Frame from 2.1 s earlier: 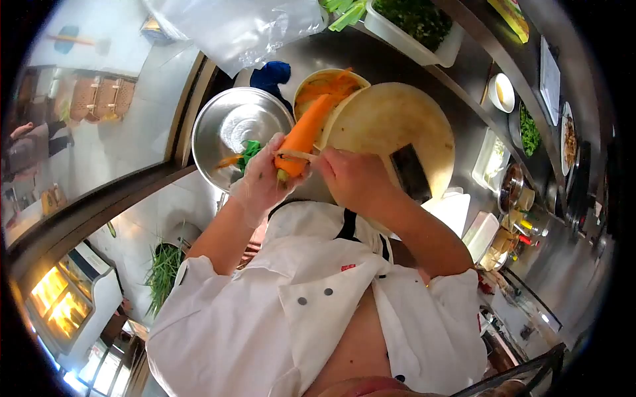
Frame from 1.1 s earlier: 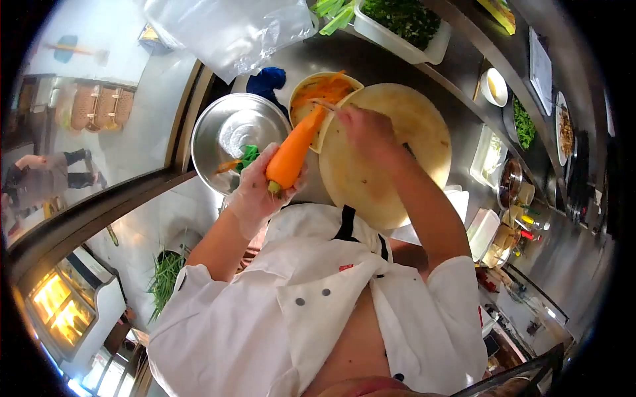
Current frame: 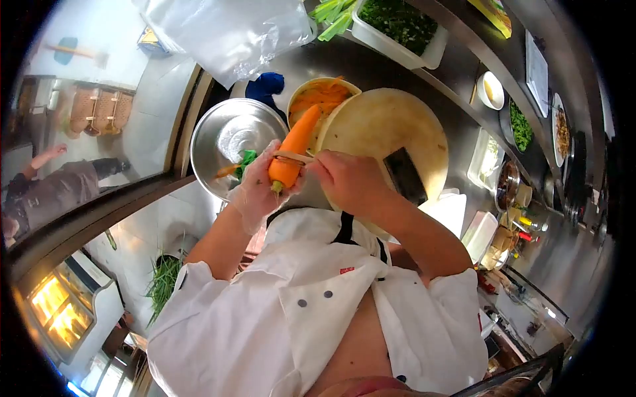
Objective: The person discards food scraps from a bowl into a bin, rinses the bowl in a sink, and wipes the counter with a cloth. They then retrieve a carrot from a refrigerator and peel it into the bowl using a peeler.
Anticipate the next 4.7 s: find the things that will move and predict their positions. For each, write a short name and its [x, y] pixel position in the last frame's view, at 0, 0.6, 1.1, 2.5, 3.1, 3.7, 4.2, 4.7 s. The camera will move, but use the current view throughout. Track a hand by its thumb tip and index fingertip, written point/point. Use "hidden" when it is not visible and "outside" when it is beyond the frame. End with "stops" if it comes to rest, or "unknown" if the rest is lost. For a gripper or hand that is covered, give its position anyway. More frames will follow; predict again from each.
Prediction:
large orange carrot: [294, 148] [290, 151] [284, 157] [296, 162] [296, 153] [296, 148] stops
metal vegetable peeler: [295, 157] [292, 164] [313, 130] [310, 147] [339, 115] [300, 145] [312, 139] [340, 115]
left hand: [271, 143]/[294, 148] [268, 147]/[292, 154] [267, 147]/[288, 150] [313, 166]/[309, 150] [305, 168]/[299, 151] [296, 163]/[286, 149] [299, 168]/[291, 152] [297, 168]/[291, 156]
right hand: [319, 165]/[323, 166] [315, 172]/[319, 171] [330, 142]/[336, 144] [332, 154]/[336, 153] [346, 128]/[351, 132] [319, 148]/[325, 148] [325, 141]/[333, 145] [346, 129]/[352, 134]

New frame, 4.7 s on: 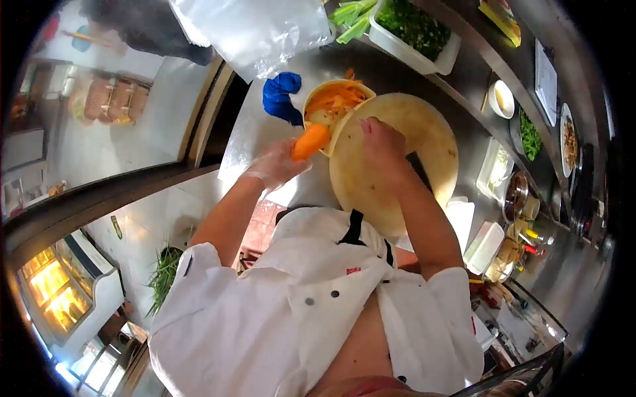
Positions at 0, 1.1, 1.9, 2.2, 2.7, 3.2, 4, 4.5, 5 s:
large orange carrot: [307, 145] [301, 135] [294, 147] [290, 139] [305, 159] [294, 156] [307, 148] [305, 144] [300, 139]
metal vegetable peeler: [355, 115] [361, 102] [347, 113] [350, 122] [332, 127] [342, 116] [328, 130] [343, 123] [368, 106]
left hand: [311, 163]/[306, 152] [307, 153]/[298, 129] [304, 153]/[304, 144] [301, 148]/[291, 124] [317, 165]/[316, 147] [307, 163]/[304, 144] [306, 165]/[303, 149] [298, 157]/[295, 145] [305, 151]/[296, 122]
right hand: [360, 129]/[365, 135] [369, 122]/[369, 122] [361, 125]/[362, 124] [359, 133]/[363, 135] [349, 136]/[352, 137] [350, 127]/[353, 129] [340, 136]/[345, 140] [355, 133]/[358, 135] [382, 122]/[383, 124]

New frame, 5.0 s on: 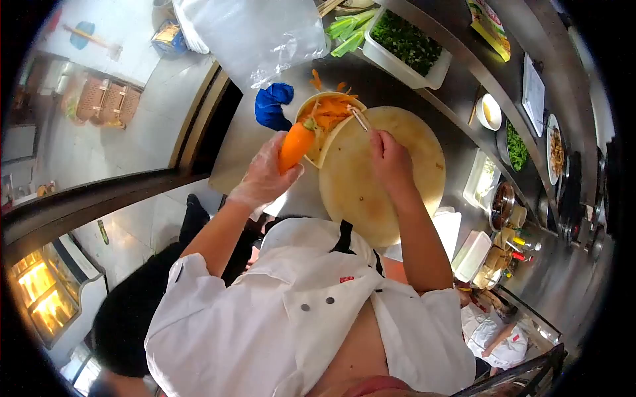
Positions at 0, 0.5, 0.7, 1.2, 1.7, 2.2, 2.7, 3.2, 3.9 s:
large orange carrot: [293, 150] [295, 162] [292, 168] [294, 160] [297, 161] [297, 159] [281, 153] [292, 174] [369, 191]
metal vegetable peeler: [360, 119] [315, 145] [339, 136] [345, 133] [309, 152] [329, 138] [406, 167] [449, 187] [461, 185]
left hand: [298, 162]/[289, 133] [308, 171]/[305, 156] [305, 179]/[304, 165] [298, 176]/[293, 156] [295, 179]/[290, 160] [290, 173]/[288, 153] [288, 171]/[274, 144] [296, 190]/[288, 171] [363, 167]/[361, 144]
right hand: [373, 135]/[374, 137] [333, 159]/[337, 154] [351, 142]/[353, 142] [354, 143]/[356, 144] [324, 158]/[328, 158] [340, 149]/[345, 149] [352, 149]/[353, 150] [438, 199]/[438, 198] [460, 206]/[468, 200]

